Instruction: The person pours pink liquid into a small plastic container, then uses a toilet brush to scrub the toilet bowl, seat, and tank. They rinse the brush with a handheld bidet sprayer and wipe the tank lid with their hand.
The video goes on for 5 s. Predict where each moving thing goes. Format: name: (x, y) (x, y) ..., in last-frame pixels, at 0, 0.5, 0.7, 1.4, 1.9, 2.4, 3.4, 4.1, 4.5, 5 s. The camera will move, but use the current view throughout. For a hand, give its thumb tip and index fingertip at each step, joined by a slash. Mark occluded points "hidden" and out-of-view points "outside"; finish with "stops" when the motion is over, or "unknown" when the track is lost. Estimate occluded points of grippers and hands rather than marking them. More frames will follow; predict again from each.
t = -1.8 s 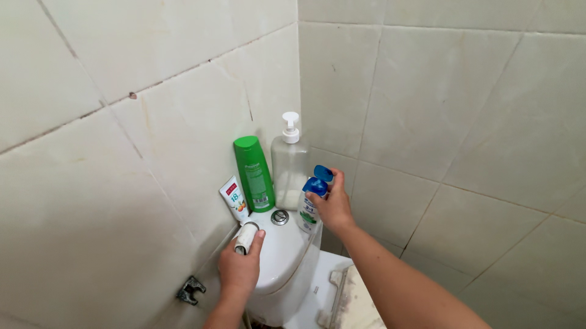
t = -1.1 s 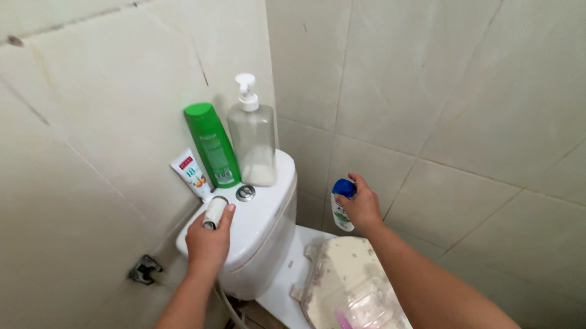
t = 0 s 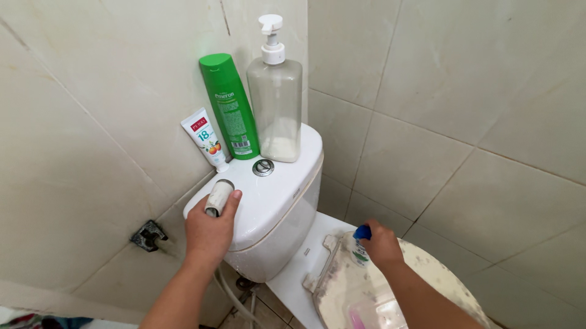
small white shampoo bottle with blue cap: (361, 246) (353, 239) (348, 241) (350, 234) stops
clear pump bottle: (277, 102) (277, 102) (277, 102) (277, 102) (272, 100) (270, 104) (332, 246) (348, 260) (347, 252) (347, 252)
green shampoo bottle: (230, 108) (230, 108) (230, 108) (230, 108) (230, 108) (230, 108) (230, 108) (230, 108) (230, 108) (212, 105)
left hand: (239, 193)/(226, 199) (235, 192)/(225, 200) (234, 190)/(222, 198) (234, 211)/(230, 210) (232, 209)/(227, 205) (232, 208)/(228, 206) (239, 207)/(233, 205) (238, 205)/(225, 202) (236, 202)/(226, 201) (234, 200)/(225, 200)
right hand: (361, 240)/(365, 226) (362, 236)/(360, 219) (357, 238)/(356, 223) (318, 144)/(337, 123) (264, 104)/(299, 65) (266, 97)/(295, 50) (325, 235)/(336, 192) (350, 267)/(356, 228) (359, 211)/(355, 192) (223, 112)/(228, 46)

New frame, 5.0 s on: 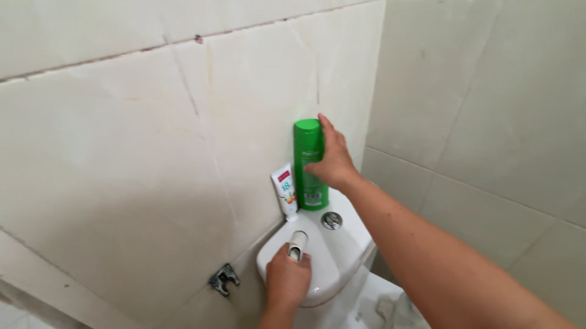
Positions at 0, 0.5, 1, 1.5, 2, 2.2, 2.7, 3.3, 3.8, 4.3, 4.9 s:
green shampoo bottle: (310, 164) (321, 165) (357, 184) (467, 216) outside outside outside stops
right hand: (308, 169)/(320, 115) (314, 155)/(333, 128) (350, 166)/(365, 132) (446, 198)/(461, 163) (471, 320)/(480, 288) outside/(486, 314) (462, 303)/(460, 268) (320, 234)/(319, 210) (345, 189)/(354, 173) (338, 193)/(344, 176) (331, 221)/(339, 200)

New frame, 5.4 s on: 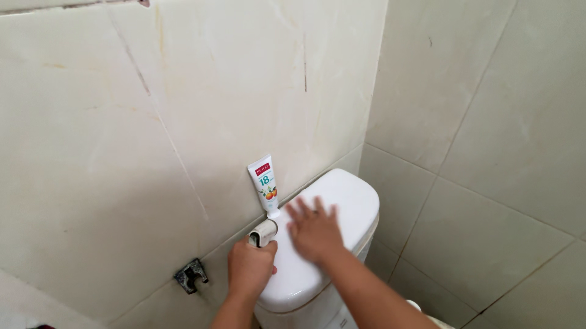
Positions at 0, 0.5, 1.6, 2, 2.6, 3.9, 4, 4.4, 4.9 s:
white tube with fruit print: (265, 186) (251, 218) (318, 204) (342, 224) outside outside stops
right hand: (288, 227)/(288, 206) (264, 230)/(263, 200) (333, 218)/(330, 198) (356, 235)/(344, 210) outside/(368, 327) outside/(360, 315) (359, 272)/(360, 270) (285, 250)/(289, 222) (284, 218)/(289, 195)

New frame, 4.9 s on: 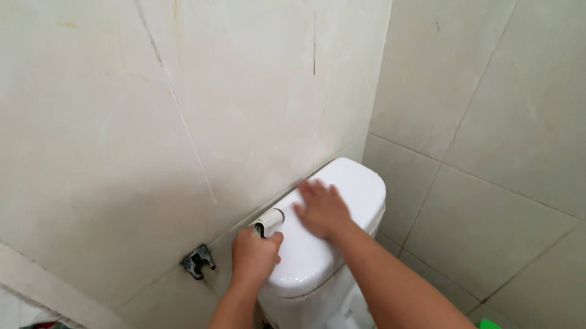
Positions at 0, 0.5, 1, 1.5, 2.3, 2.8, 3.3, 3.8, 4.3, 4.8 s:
white handheld bidet sprayer: (268, 222) (265, 225) (263, 227) (236, 269) (264, 281) (270, 280) (228, 306) (216, 260) (202, 250) (213, 245)
left hand: (278, 234)/(276, 236) (275, 236)/(272, 239) (272, 238)/(268, 240) (253, 276)/(244, 270) (279, 297)/(276, 289) (288, 293)/(285, 283) (250, 314)/(241, 300) (241, 268)/(226, 250) (222, 253)/(209, 239) (276, 229)/(269, 215)
right hand: (294, 207)/(298, 184) (319, 183)/(323, 166) (302, 207)/(311, 185) (275, 229)/(280, 204) (280, 257)/(282, 229) (273, 258)/(276, 228) (295, 239)/(293, 216) (288, 239)/(293, 214) (287, 239)/(292, 214) (277, 261)/(264, 235)

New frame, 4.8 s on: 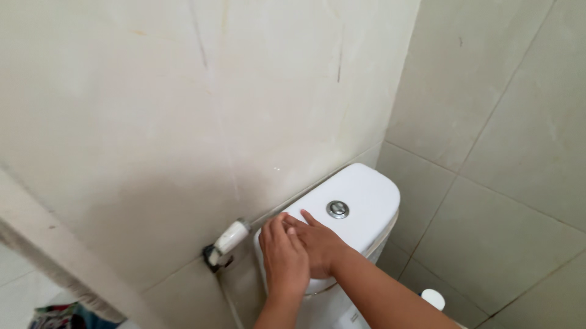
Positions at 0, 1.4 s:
left hand: (291, 228)/(284, 213) (204, 237)/(204, 223)
right hand: (290, 260)/(276, 233) (265, 234)/(268, 230)

